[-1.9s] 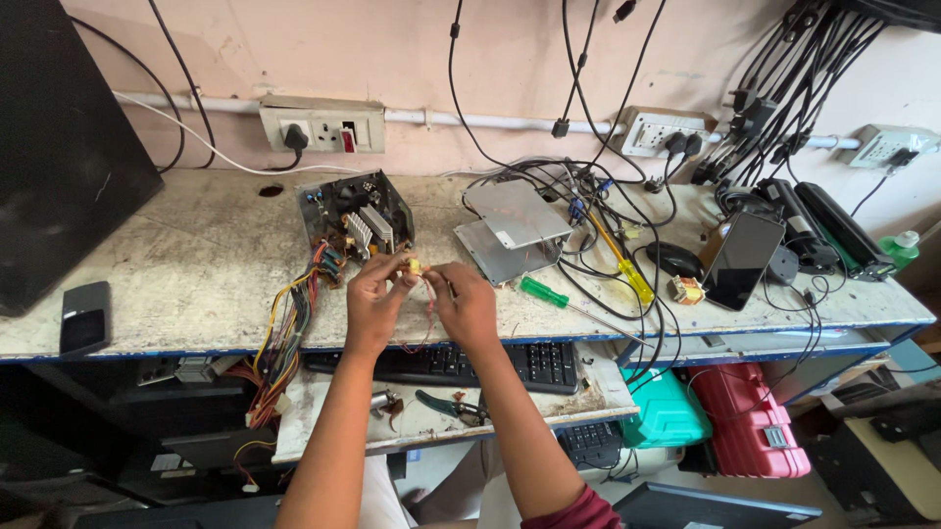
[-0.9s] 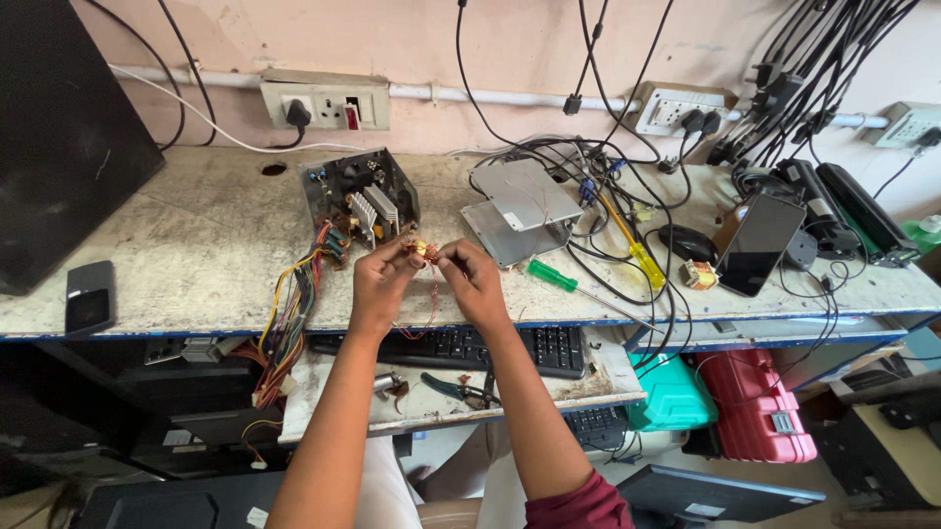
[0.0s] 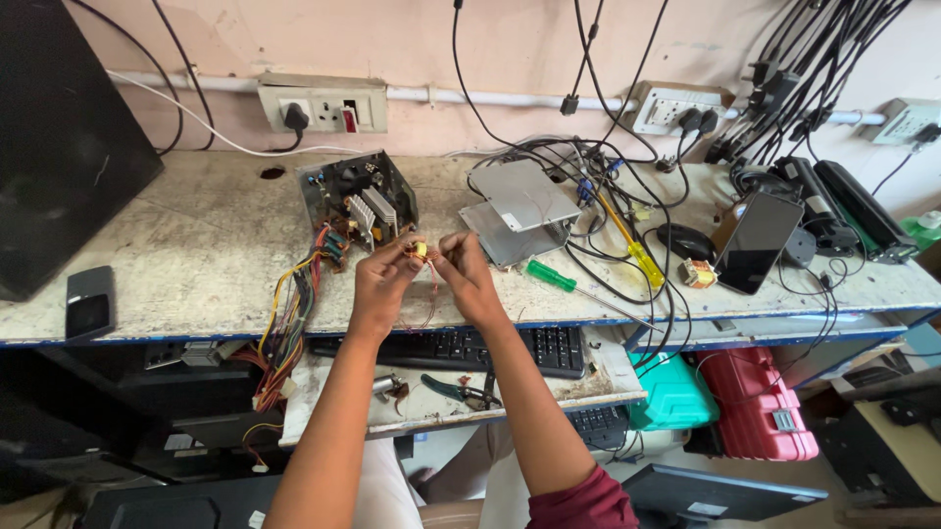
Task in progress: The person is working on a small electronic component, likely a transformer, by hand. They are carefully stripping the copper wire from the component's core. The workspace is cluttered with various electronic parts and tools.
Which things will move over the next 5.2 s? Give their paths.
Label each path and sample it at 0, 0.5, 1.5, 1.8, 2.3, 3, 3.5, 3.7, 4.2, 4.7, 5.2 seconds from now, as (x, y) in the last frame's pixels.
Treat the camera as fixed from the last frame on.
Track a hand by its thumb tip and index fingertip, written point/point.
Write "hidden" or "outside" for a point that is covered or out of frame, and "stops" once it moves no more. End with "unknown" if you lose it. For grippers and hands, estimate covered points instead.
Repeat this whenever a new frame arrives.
small yellow transformer: (419, 250) (424, 247) (436, 251) (417, 242) (414, 235) (425, 249) (429, 245) (438, 252) (442, 262) (437, 253) (444, 265)
thin copper wire: (434, 298) (435, 297) (440, 293) (429, 284) (439, 294) (452, 271) (464, 314) (473, 316) (455, 336) (507, 324) hidden
left hand: (420, 260)/(422, 239) (426, 259)/(429, 237) (438, 260)/(446, 246) (417, 252)/(428, 235) (438, 269)/(439, 243) (431, 260)/(425, 232) (434, 258)/(423, 229) (440, 265)/(435, 238) (445, 270)/(444, 244) (445, 267)/(439, 244) (450, 276)/(448, 252)
right hand: (433, 258)/(443, 249) (438, 257)/(440, 256) (446, 258)/(445, 257) (450, 253)/(453, 247) (418, 228)/(438, 239) (428, 312)/(419, 309) (463, 409)/(428, 397) (453, 439)/(437, 402) (472, 422)/(464, 407) (622, 398)/(603, 408) (693, 176)/(689, 152)

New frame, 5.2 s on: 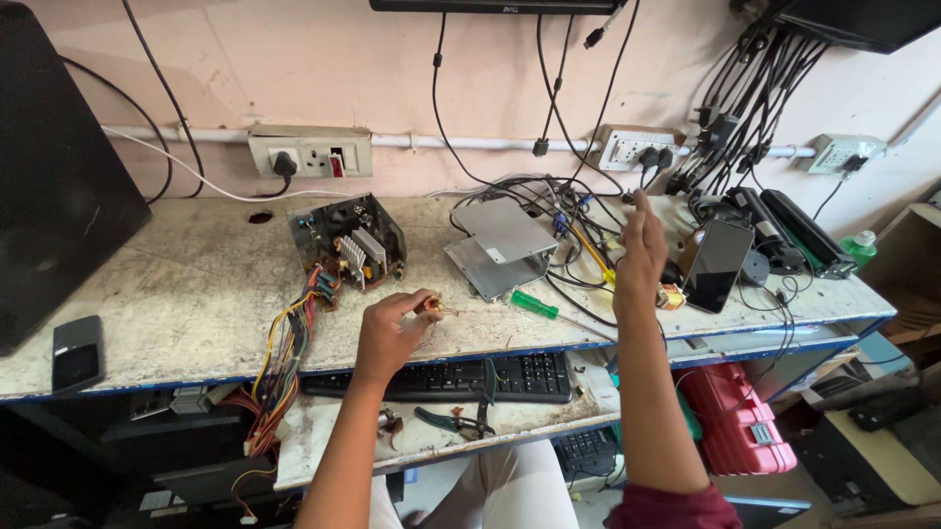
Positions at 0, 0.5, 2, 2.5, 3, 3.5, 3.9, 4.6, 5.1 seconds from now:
small yellow transformer: (432, 306) (405, 286) (414, 297) (398, 288) (399, 290) (402, 295) (415, 294) stops
thin copper wire: hidden hidden (316, 232) (301, 221) (324, 208) (361, 184) (394, 189) (367, 184) (330, 219)
left hand: (438, 315)/(435, 293) (412, 294)/(404, 280) (427, 306)/(412, 299) (403, 291)/(404, 281) (404, 293)/(407, 293) (400, 292)/(400, 302) (409, 301)/(409, 291) (403, 298)/(403, 281) (415, 302)/(416, 290)
right hand: (649, 217)/(644, 196) (421, 324)/(417, 316) (429, 290)/(431, 276) (426, 292)/(423, 281) (418, 297)/(415, 279) (414, 300)/(415, 299) (433, 284)/(433, 284) (419, 298)/(418, 302) (425, 297)/(421, 295)

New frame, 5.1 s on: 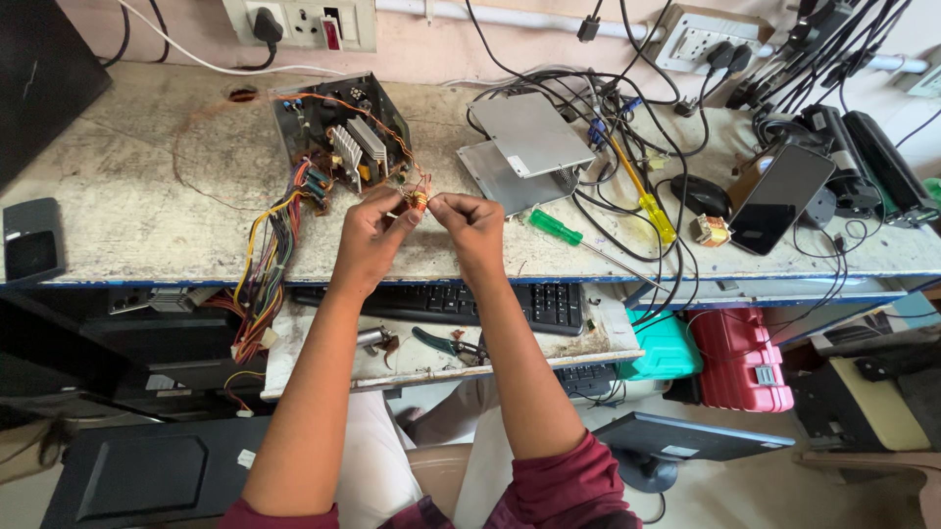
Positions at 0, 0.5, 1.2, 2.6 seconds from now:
small yellow transformer: (418, 200) (419, 203) (415, 203) (398, 202)
thin copper wire: (316, 97) (309, 80) (312, 102) (352, 114)
left hand: (421, 214)/(423, 198) (419, 216)/(417, 195) (423, 217)/(414, 191) (384, 187)/(400, 223)
right hand: (433, 206)/(429, 203) (432, 206)/(430, 205) (428, 206)/(425, 204) (407, 217)/(415, 198)

